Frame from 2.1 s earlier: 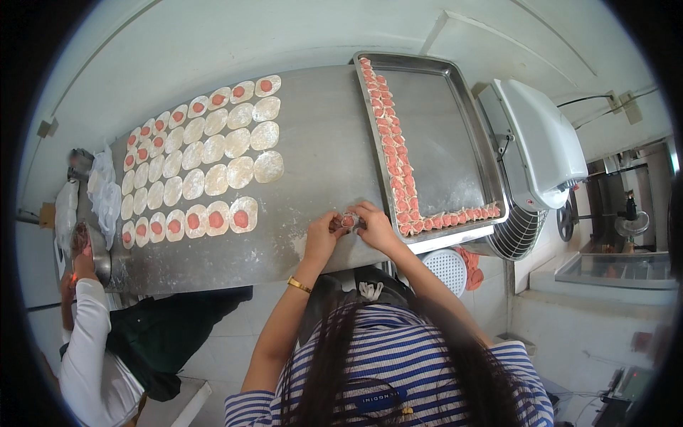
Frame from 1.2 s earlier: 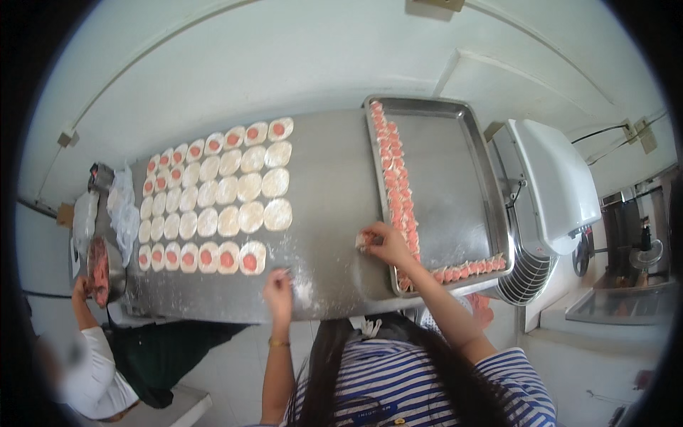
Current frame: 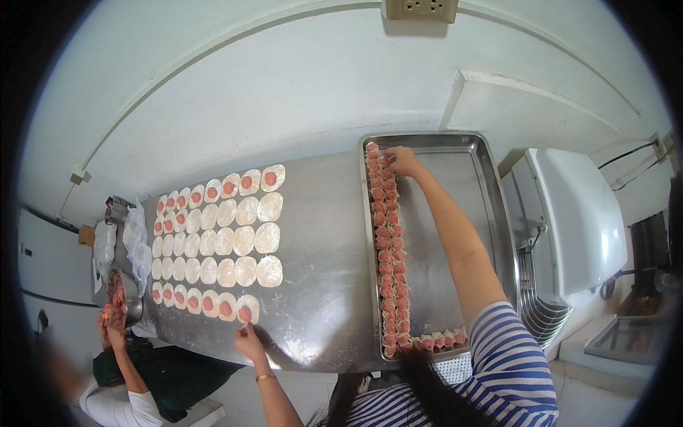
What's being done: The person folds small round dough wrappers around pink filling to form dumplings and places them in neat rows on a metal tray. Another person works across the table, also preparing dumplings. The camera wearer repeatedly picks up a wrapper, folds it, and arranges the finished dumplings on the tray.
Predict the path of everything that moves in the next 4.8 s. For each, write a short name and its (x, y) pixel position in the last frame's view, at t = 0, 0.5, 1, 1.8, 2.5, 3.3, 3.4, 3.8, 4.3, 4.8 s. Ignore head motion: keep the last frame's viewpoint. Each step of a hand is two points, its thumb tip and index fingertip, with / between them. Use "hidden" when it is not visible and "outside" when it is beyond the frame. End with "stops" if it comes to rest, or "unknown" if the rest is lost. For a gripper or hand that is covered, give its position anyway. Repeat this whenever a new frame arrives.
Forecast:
dough wrapper with pink filling: (248, 311) (248, 314) (297, 316) (321, 328) (318, 338) (329, 346) (329, 346) (333, 346) stops
left hand: (248, 324)/(246, 327) (239, 325)/(241, 319) (285, 318)/(291, 303) (317, 325)/(317, 318) (321, 334)/(317, 331) (340, 341)/(333, 334) (342, 342)/(334, 334) (341, 341)/(335, 331) (346, 339)/(338, 331) (348, 338)/(340, 331)
right hand: (393, 164)/(384, 155) (404, 156)/(399, 144) (324, 297)/(320, 291) (338, 324)/(336, 312) (338, 337)/(334, 323) (352, 336)/(341, 326) (352, 336)/(341, 328) (356, 337)/(345, 326) stops

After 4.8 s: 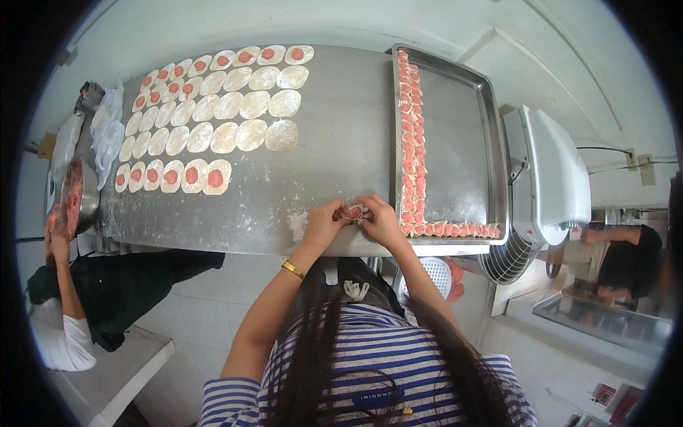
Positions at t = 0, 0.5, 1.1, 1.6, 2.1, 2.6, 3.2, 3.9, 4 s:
dough wrapper with pink filling: (355, 212) (357, 198) (419, 63) (410, 63) (408, 63) hidden hidden (409, 67) (409, 67)
dough wrapper with pink filling: (217, 177) (216, 177) (213, 200) (218, 204) (220, 203) (225, 197) (229, 194) (314, 218) (316, 221)
left hand: (352, 220)/(345, 211) (227, 196)/(220, 197) (217, 212)/(209, 218) (221, 218)/(213, 224) (226, 216)/(216, 223) (233, 213)/(220, 218) (226, 200)/(226, 200) (298, 211)/(303, 206) (300, 213)/(304, 207)
right hand: (366, 219)/(357, 203) (357, 203)/(355, 189) (416, 69)/(417, 60) (410, 72)/(404, 63) (410, 68)/(402, 64) (421, 62)/(417, 54) (326, 159)/(315, 152) (333, 210)/(329, 209) (335, 212)/(331, 210)

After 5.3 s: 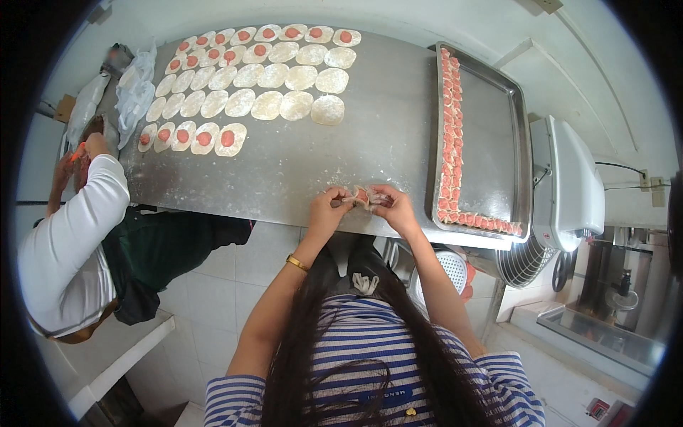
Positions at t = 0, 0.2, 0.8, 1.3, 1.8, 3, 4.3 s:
dough wrapper with pink filling: (361, 197) (363, 201) (364, 202) (371, 204) (370, 199) (472, 72) (451, 60)
left hand: (350, 205)/(348, 196) (356, 208)/(352, 199) (367, 212)/(358, 203) (367, 211)/(361, 201) (365, 206)/(361, 197) (259, 185)/(253, 182) (259, 186)/(253, 183)
right hand: (371, 206)/(369, 190) (372, 207)/(369, 191) (375, 207)/(368, 197) (380, 210)/(374, 194) (380, 206)/(373, 189) (469, 73)/(471, 69) (454, 65)/(453, 58)

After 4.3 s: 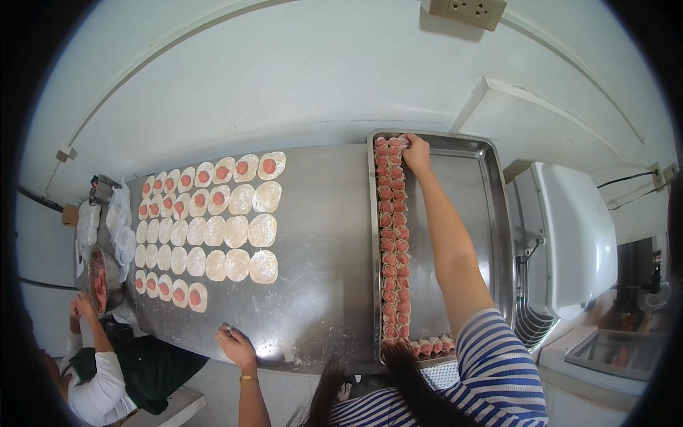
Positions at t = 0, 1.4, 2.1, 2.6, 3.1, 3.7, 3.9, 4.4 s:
left hand: (232, 332)/(227, 329) (230, 327)/(223, 322) (288, 328)/(285, 313) (375, 334)/(370, 307) (378, 321)/(368, 292) stops
right hand: (405, 146)/(402, 135) (465, 190)/(444, 187) (462, 287)/(441, 272) (424, 282)/(415, 267) (423, 244)/(414, 233) (413, 207)/(396, 201) (406, 201)/(387, 197) (404, 178)/(385, 177)

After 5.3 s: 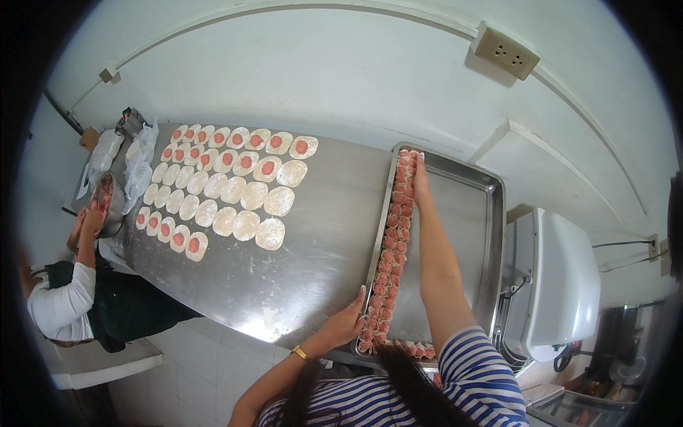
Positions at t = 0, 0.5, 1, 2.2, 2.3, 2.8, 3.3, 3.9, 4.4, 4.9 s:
dough wrapper with pink filling: (196, 246) (196, 246) (201, 241) (265, 287) (269, 289) (278, 291) (282, 295) (278, 298) (275, 301) (275, 305)
left hand: (362, 320)/(359, 287) (237, 281)/(233, 272) (194, 253)/(192, 252) (245, 288)/(257, 281) (249, 291)/(261, 284) (257, 291)/(267, 287) (260, 294)/(271, 289) (257, 296)/(267, 290) (255, 302)/(266, 295) (254, 306)/(265, 299)
right hand: (420, 155)/(405, 154) (480, 197)/(474, 192) (419, 342)/(419, 329) (395, 324)/(393, 307) (394, 325)/(391, 310) (391, 346)/(383, 337) (397, 334)/(390, 316) (401, 309)/(396, 289) (406, 285)/(400, 266) (407, 263)/(401, 247)

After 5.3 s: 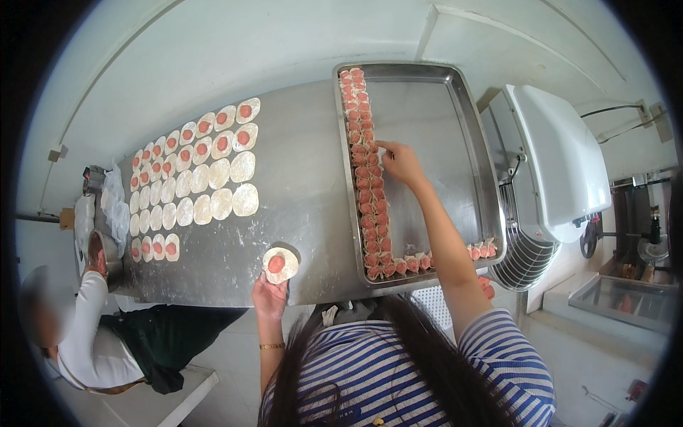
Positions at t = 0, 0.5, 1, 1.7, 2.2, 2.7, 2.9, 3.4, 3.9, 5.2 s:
dough wrapper with pink filling: (279, 264) (281, 263) (279, 266) (277, 269) (280, 259) (306, 250) (306, 248) (309, 253) (312, 259) (324, 273)
left hand: (261, 273)/(270, 263) (264, 272)/(272, 262) (262, 276)/(270, 265) (259, 279)/(269, 268) (264, 268)/(272, 256) (288, 256)/(294, 249) (286, 252)/(291, 244) (299, 257)/(298, 250) (303, 270)/(297, 265) (323, 278)/(317, 271)
right hand: (386, 155)/(376, 142) (378, 136)/(369, 123) (374, 117)/(368, 104) (363, 94)/(361, 82) (328, 126)/(327, 115) (318, 241)/(316, 238) (327, 250)/(325, 242) (315, 254)/(316, 245) (324, 262)/(321, 250) (336, 272)/(328, 264)

